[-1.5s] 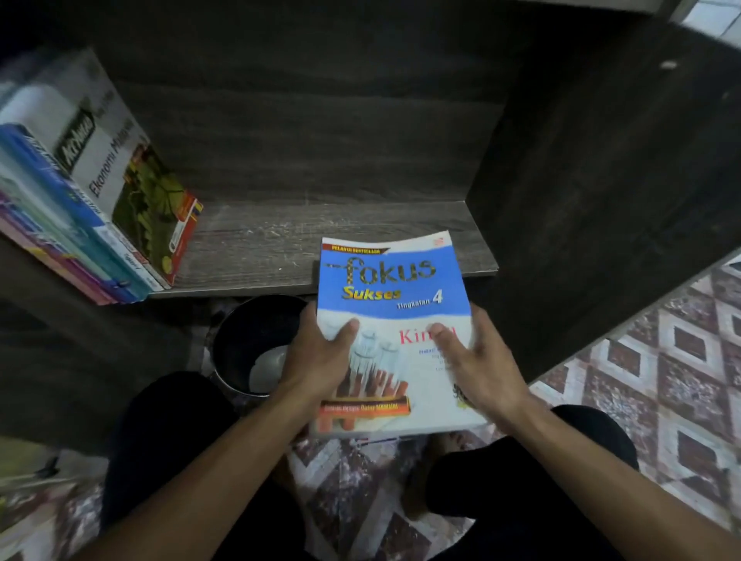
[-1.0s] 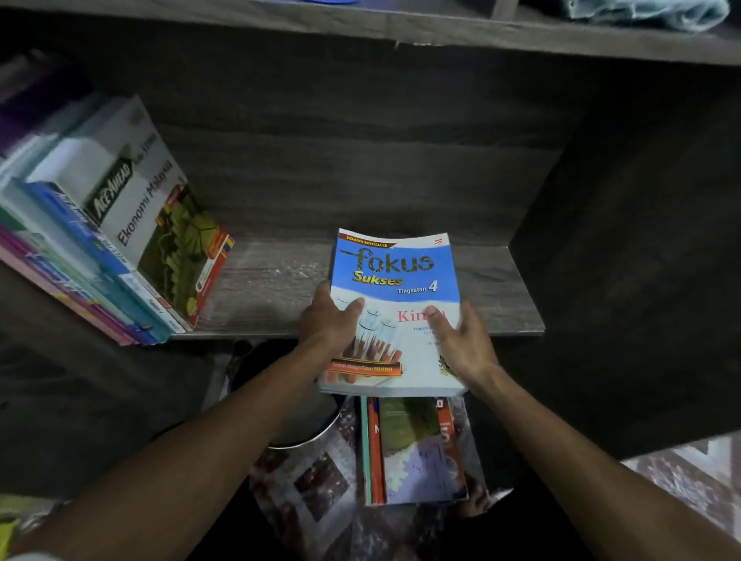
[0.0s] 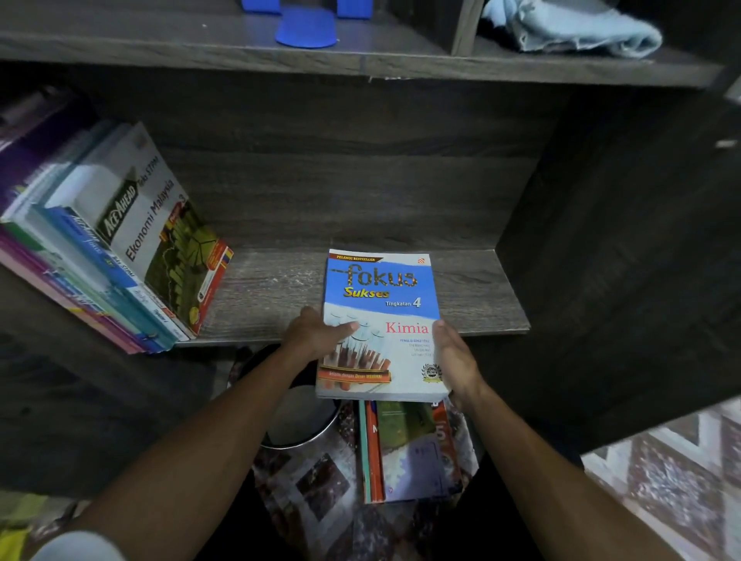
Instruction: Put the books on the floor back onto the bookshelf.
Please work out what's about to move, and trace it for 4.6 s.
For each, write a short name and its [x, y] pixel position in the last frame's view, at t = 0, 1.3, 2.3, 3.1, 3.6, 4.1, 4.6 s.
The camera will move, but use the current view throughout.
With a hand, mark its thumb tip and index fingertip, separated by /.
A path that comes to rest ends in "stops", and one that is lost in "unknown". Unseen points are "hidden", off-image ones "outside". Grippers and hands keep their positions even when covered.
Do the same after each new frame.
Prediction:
blue and white Fokus Kimia book: [380, 324] [365, 315] [138, 247] [135, 243] stops
blue and white Fokus Kimia book: hidden [411, 393] [378, 327] stops
left hand: [363, 321]/[331, 323] [350, 331]/[351, 308] [185, 290]/[156, 286] [186, 289]/[182, 302] [175, 266]/[205, 283] [350, 340]/[322, 353] [350, 361]/[327, 362]
right hand: [437, 323]/[423, 327] [413, 343]/[417, 321] [413, 349]/[417, 330] [412, 352]/[419, 331] [412, 351]/[417, 330] [411, 350]/[417, 329] [421, 336]/[416, 331]

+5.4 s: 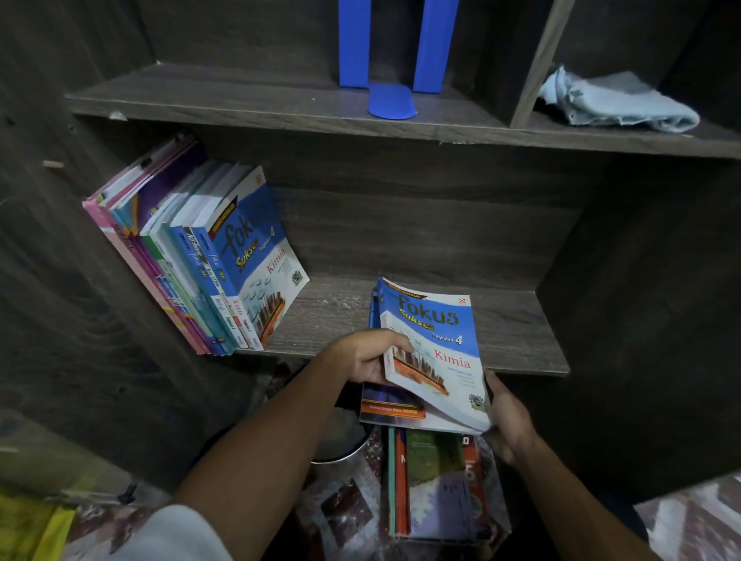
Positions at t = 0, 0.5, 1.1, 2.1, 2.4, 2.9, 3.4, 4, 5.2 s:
blue and white Fokus Kimia book: [432, 350] [329, 300] [260, 261] [257, 259] [256, 259] [240, 248] stops
blue and purple Fokus Fizik book: [391, 401] [421, 362] [419, 362] [416, 362] [416, 362] [411, 361] [407, 375] [382, 312] [311, 248]
left hand: [410, 356]/[415, 356] [312, 320]/[318, 307] [270, 312]/[250, 300] [264, 282]/[257, 309] [265, 305]/[256, 317] [299, 330]/[299, 340] [374, 382]/[372, 389] [332, 265]/[337, 254] [286, 244]/[287, 250]
right hand: [481, 376]/[467, 378] [453, 387]/[469, 360] [444, 393]/[462, 361] [440, 393]/[461, 362] [442, 394]/[462, 363] [438, 394]/[450, 364] [438, 402]/[444, 361] [424, 351]/[437, 302] [280, 339]/[306, 286]

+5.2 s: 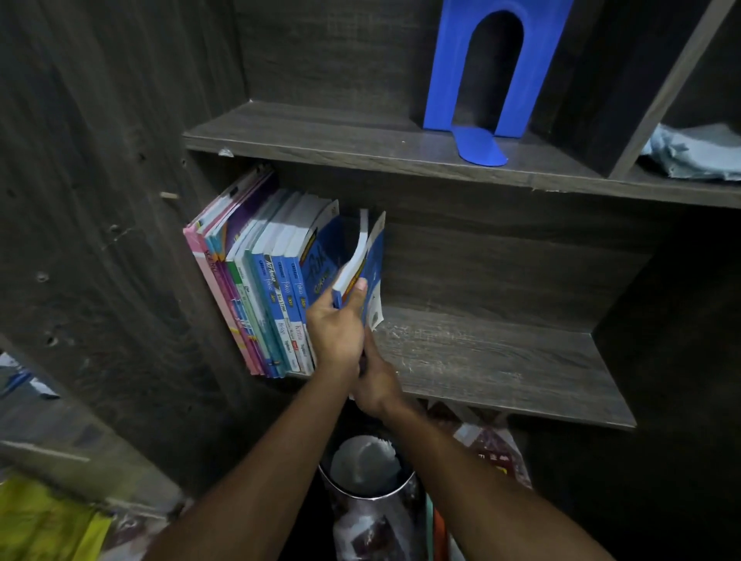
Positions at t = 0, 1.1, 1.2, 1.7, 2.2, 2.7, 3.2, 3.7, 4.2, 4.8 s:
blue and purple Fokus Fizik book: [364, 275] [339, 285] [339, 286] [339, 286] [338, 283] [316, 289] stops
orange Superb Matematik book: [496, 463] [496, 463] [496, 463] [496, 463] [496, 463] [496, 463] [496, 463] [496, 463] [513, 450] [511, 445]
teal OMG workbook: [430, 526] [430, 526] [430, 526] [430, 526] [430, 526] [430, 526] [430, 526] [430, 526] [450, 461] [449, 469]
left hand: [360, 276]/[358, 281] [322, 282]/[297, 295] [320, 283]/[292, 294] [321, 298]/[294, 296] [322, 335]/[317, 322] [360, 411]/[354, 384] [460, 507]/[469, 468] [477, 541]/[472, 500] [468, 525]/[433, 488] [474, 517]/[447, 511]
right hand: [338, 367]/[365, 315] [319, 357]/[334, 310] [322, 358]/[334, 312] [326, 367]/[328, 339] [328, 374]/[327, 350] [394, 411]/[388, 387] [502, 516]/[502, 464] [510, 559]/[514, 522] [493, 540]/[516, 524] [490, 526]/[501, 538]

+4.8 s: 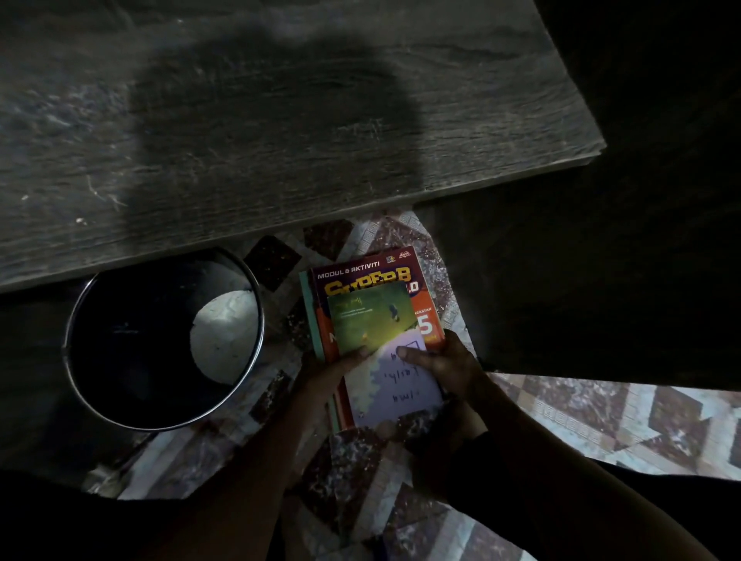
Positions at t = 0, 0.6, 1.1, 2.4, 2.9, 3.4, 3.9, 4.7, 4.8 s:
green and lilac paperback: [383, 353] [387, 376] [391, 451] [251, 360] [288, 241] [299, 232] [340, 246] [256, 281] [252, 280]
orange Superb Matematik book: [374, 286] [377, 299] [376, 371] hidden [391, 147] [409, 125] [14, 84] [358, 195] [357, 196]
teal OMG workbook: [314, 324] [309, 345] [252, 456] hidden outside outside outside outside outside
left hand: [371, 353]/[347, 344] [374, 385]/[361, 357] [368, 461]/[356, 420] [199, 326]/[202, 261] [252, 218]/[259, 230] [320, 219]/[190, 213] [314, 194]/[289, 210] [159, 220]/[126, 205] [176, 190]/[145, 213]
right hand: [394, 353]/[413, 348] [406, 385]/[424, 363] [420, 475]/[434, 415] [341, 361]/[419, 188] [350, 237]/[399, 167] [412, 211]/[414, 171] [432, 194]/[391, 213] [410, 256]/[433, 185] [409, 256]/[432, 186]

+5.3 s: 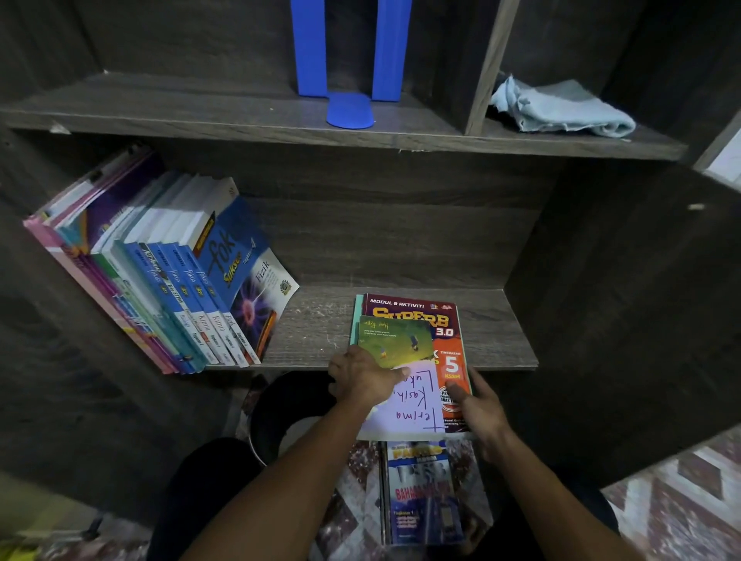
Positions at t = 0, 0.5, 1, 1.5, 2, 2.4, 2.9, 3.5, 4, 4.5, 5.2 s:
green and lilac paperback: [399, 376] [386, 376] [341, 328] [286, 265] [274, 271] stops
orange Superb Matematik book: [442, 359] [429, 359] [410, 363] [408, 360] [407, 360] [407, 359] [402, 362] [401, 363] [406, 370] [398, 368] [222, 343]
teal OMG workbook: [357, 319] [354, 306] [350, 412] [351, 361] [350, 361] [351, 360] [457, 352] [450, 345] [446, 336] [436, 332] [395, 357]
left hand: [408, 367]/[355, 353] [385, 370]/[370, 365] [327, 310]/[327, 294] [300, 280]/[266, 279] [288, 274]/[284, 304] [316, 297]/[313, 323] [385, 376]/[355, 374] [363, 373]/[370, 364] [373, 363]/[376, 364] [370, 358]/[374, 354] [228, 374]/[220, 373]
right hand: [448, 385]/[458, 365] [448, 377]/[460, 355] [446, 377]/[457, 357] [447, 377]/[458, 356] [447, 380]/[458, 359] [446, 383]/[459, 359] [447, 381]/[459, 360] [456, 380]/[457, 364] [451, 385]/[459, 363] [452, 378]/[459, 356] [275, 295]/[273, 261]

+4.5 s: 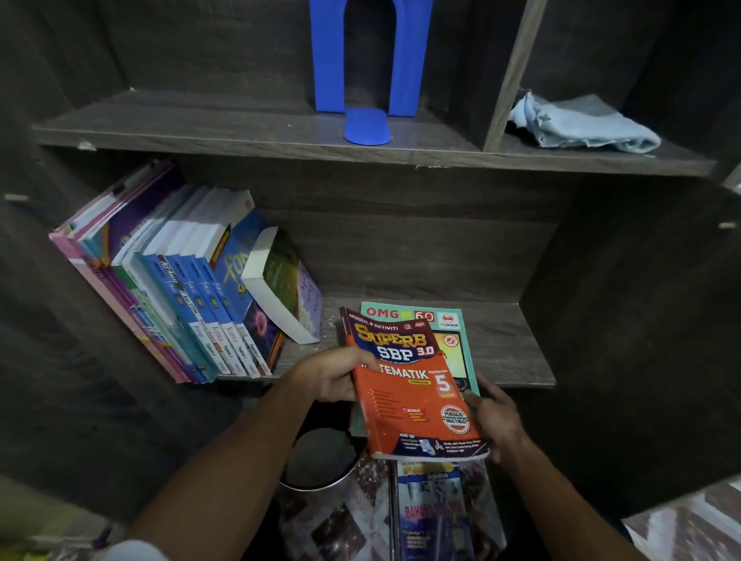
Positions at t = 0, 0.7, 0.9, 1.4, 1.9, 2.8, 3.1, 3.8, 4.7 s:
green and lilac paperback: [284, 286] [284, 286] [263, 269] [307, 285] [309, 282] [297, 285] stops
orange Superb Matematik book: [410, 384] [243, 355] [224, 356] [243, 349] [253, 275] [254, 283] stops
teal OMG workbook: [449, 347] [407, 372] stops
left hand: [382, 372]/[385, 368] [240, 388]/[232, 387] [227, 395]/[218, 378] [243, 396]/[241, 373] [249, 315]/[236, 297] [258, 321]/[248, 346] [258, 323]/[248, 349] [356, 380]/[338, 401] [363, 407]/[374, 392]
right hand: [466, 395]/[473, 372] [288, 307]/[286, 273] [249, 302]/[245, 267] [316, 286]/[313, 265] [314, 285]/[311, 273] [292, 292]/[286, 271] [296, 287]/[280, 257] [359, 320]/[356, 296] [462, 389]/[466, 370]

